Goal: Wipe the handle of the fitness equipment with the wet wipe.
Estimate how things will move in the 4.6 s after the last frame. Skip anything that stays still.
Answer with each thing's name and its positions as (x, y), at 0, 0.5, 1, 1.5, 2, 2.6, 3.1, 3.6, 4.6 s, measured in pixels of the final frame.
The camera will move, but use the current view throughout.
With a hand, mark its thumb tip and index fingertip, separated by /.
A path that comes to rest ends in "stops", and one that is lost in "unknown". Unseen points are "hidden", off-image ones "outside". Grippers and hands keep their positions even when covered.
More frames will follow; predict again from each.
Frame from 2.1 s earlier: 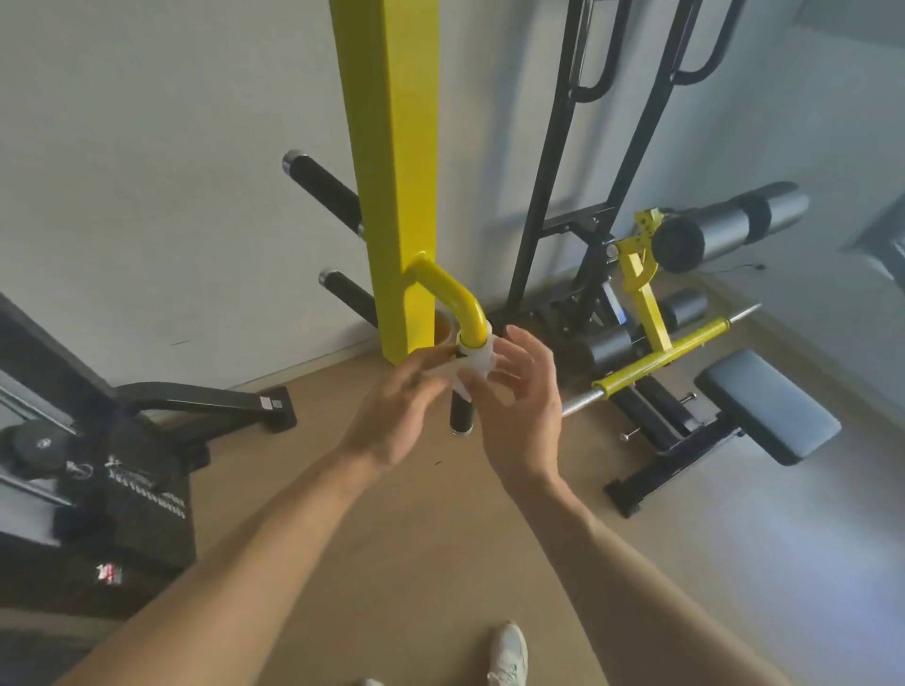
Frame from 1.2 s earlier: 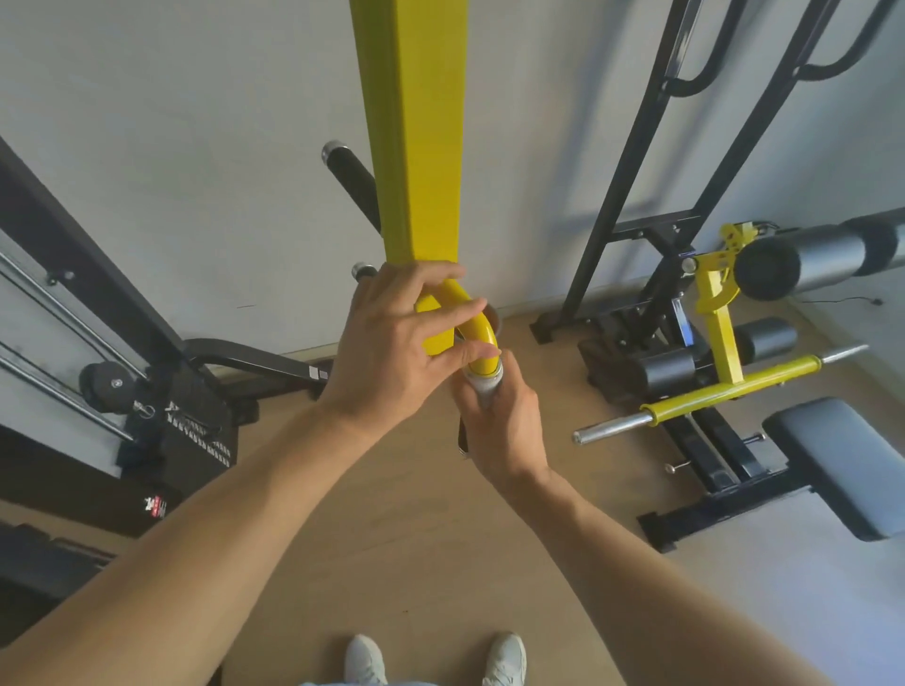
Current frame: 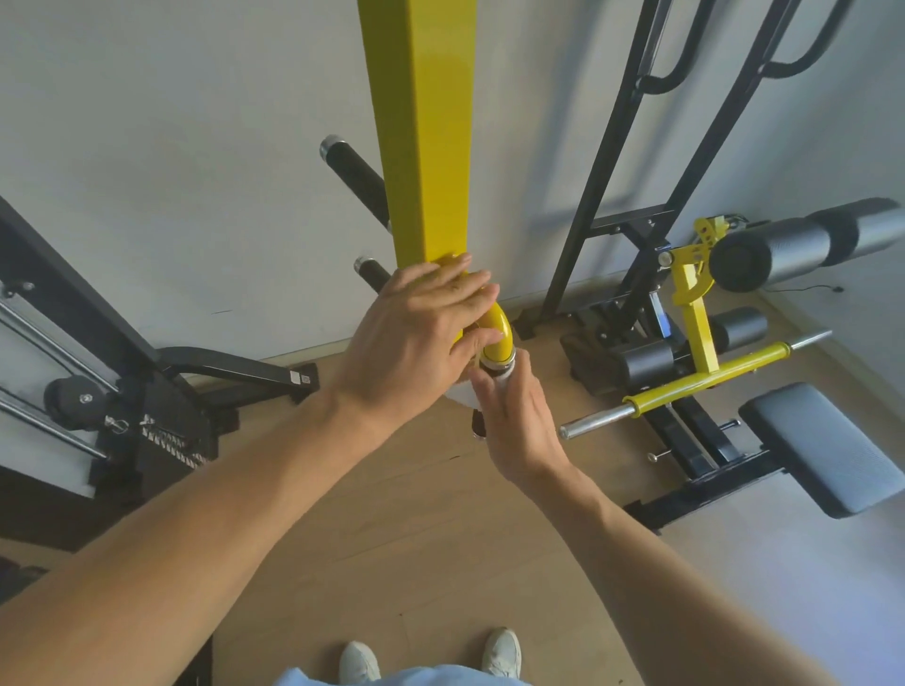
white wet wipe: (472, 389) (494, 391) (476, 377) (486, 387) (478, 405) (486, 409) (488, 392) (484, 386) (486, 379)
right hand: (471, 367)/(482, 369) (452, 381)/(477, 362) (492, 365)/(507, 339) (472, 381)/(495, 348) (498, 389)/(516, 353) (475, 402)/(510, 347) (496, 395)/(515, 353) (476, 388)/(490, 360) (485, 385)/(492, 369)

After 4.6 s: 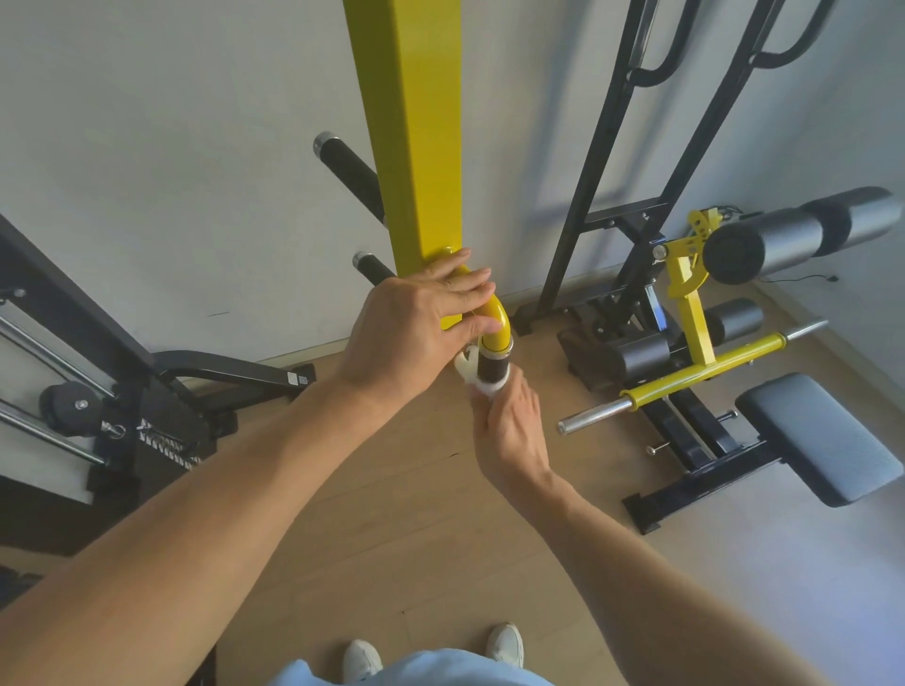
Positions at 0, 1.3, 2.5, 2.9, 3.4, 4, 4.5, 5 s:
white wet wipe: (479, 378) (352, 332) (356, 285) (367, 287) (385, 278) (381, 286) (388, 283) (366, 287)
left hand: (491, 325)/(485, 280) (353, 311)/(342, 319) (355, 273)/(357, 272) (354, 262)/(367, 257) (375, 254)/(389, 249) (377, 259)/(389, 252) (370, 260)/(385, 255) (355, 272)/(371, 265)
right hand: (478, 384)/(485, 367) (351, 340)/(355, 328) (364, 304)/(369, 288) (377, 295)/(393, 293) (378, 294)/(405, 260) (388, 287)/(402, 279) (387, 295)/(408, 285) (371, 297)/(389, 289)

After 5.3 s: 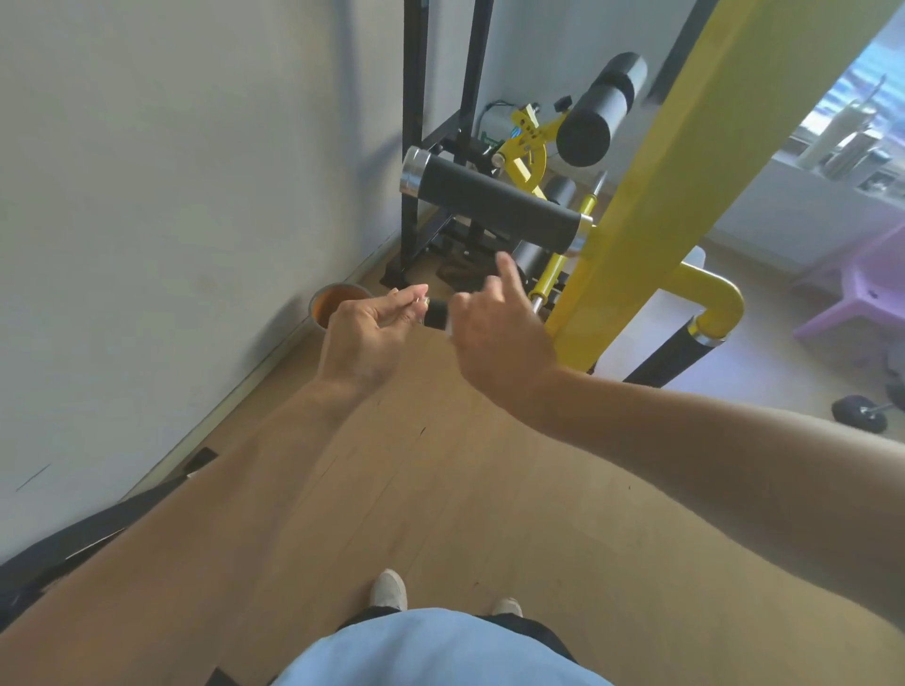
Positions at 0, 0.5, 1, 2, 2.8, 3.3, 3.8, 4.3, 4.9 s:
white wet wipe: (450, 321) (415, 329) (437, 291) (445, 229) (448, 208) (438, 205) (436, 213) (455, 198) (466, 191)
left hand: (425, 300)/(422, 285) (413, 308)/(413, 293) (360, 204)/(369, 200) (374, 143)/(388, 185) (398, 151)/(401, 117) (387, 151)/(392, 118) (399, 153)/(403, 127) (397, 154)/(400, 121) (404, 153)/(401, 120)
right hand: (470, 332)/(485, 316) (433, 335)/(447, 314) (414, 270)/(428, 270) (447, 158)/(460, 113) (474, 221)/(509, 202) (454, 208)/(500, 188) (421, 228)/(473, 175) (458, 210)/(483, 169) (472, 218)/(507, 181)

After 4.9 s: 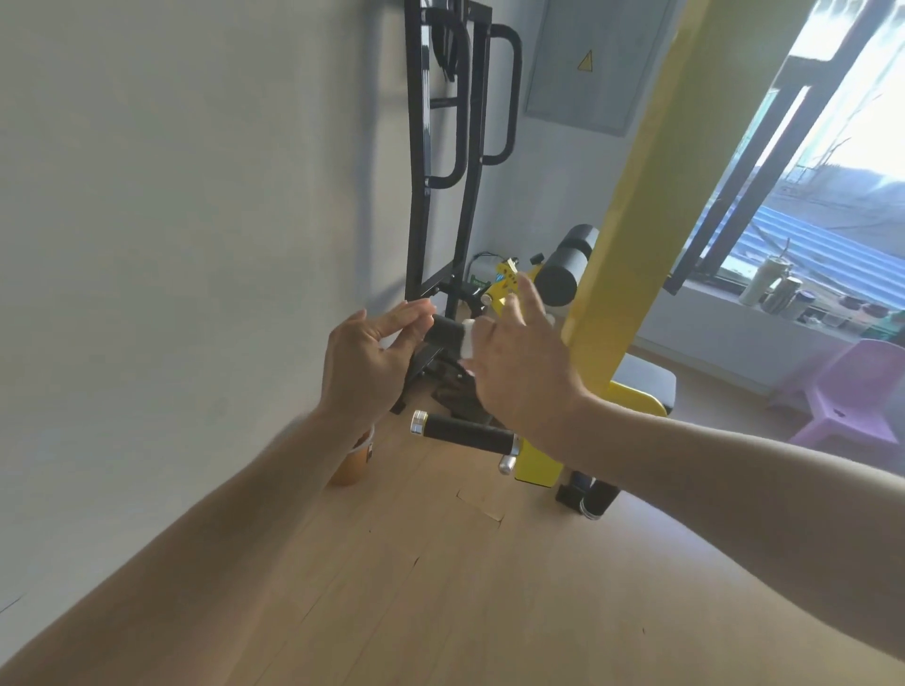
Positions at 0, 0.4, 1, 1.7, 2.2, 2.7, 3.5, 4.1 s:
white wet wipe: (468, 339) (462, 341) (437, 350) (429, 334) (433, 330) (427, 347) (503, 475) (651, 439)
left hand: (427, 318)/(426, 297) (416, 322)/(414, 303) (419, 320)/(415, 302) (416, 315)/(412, 299) (428, 313)/(426, 300) (428, 311)/(421, 300) (447, 399)/(412, 339) (669, 440)/(658, 390)
right hand: (473, 358)/(497, 332) (469, 359)/(487, 324) (434, 346)/(446, 325) (432, 348)/(456, 327) (439, 349)/(462, 325) (417, 377)/(440, 315) (523, 459)/(499, 446) (655, 468)/(623, 432)

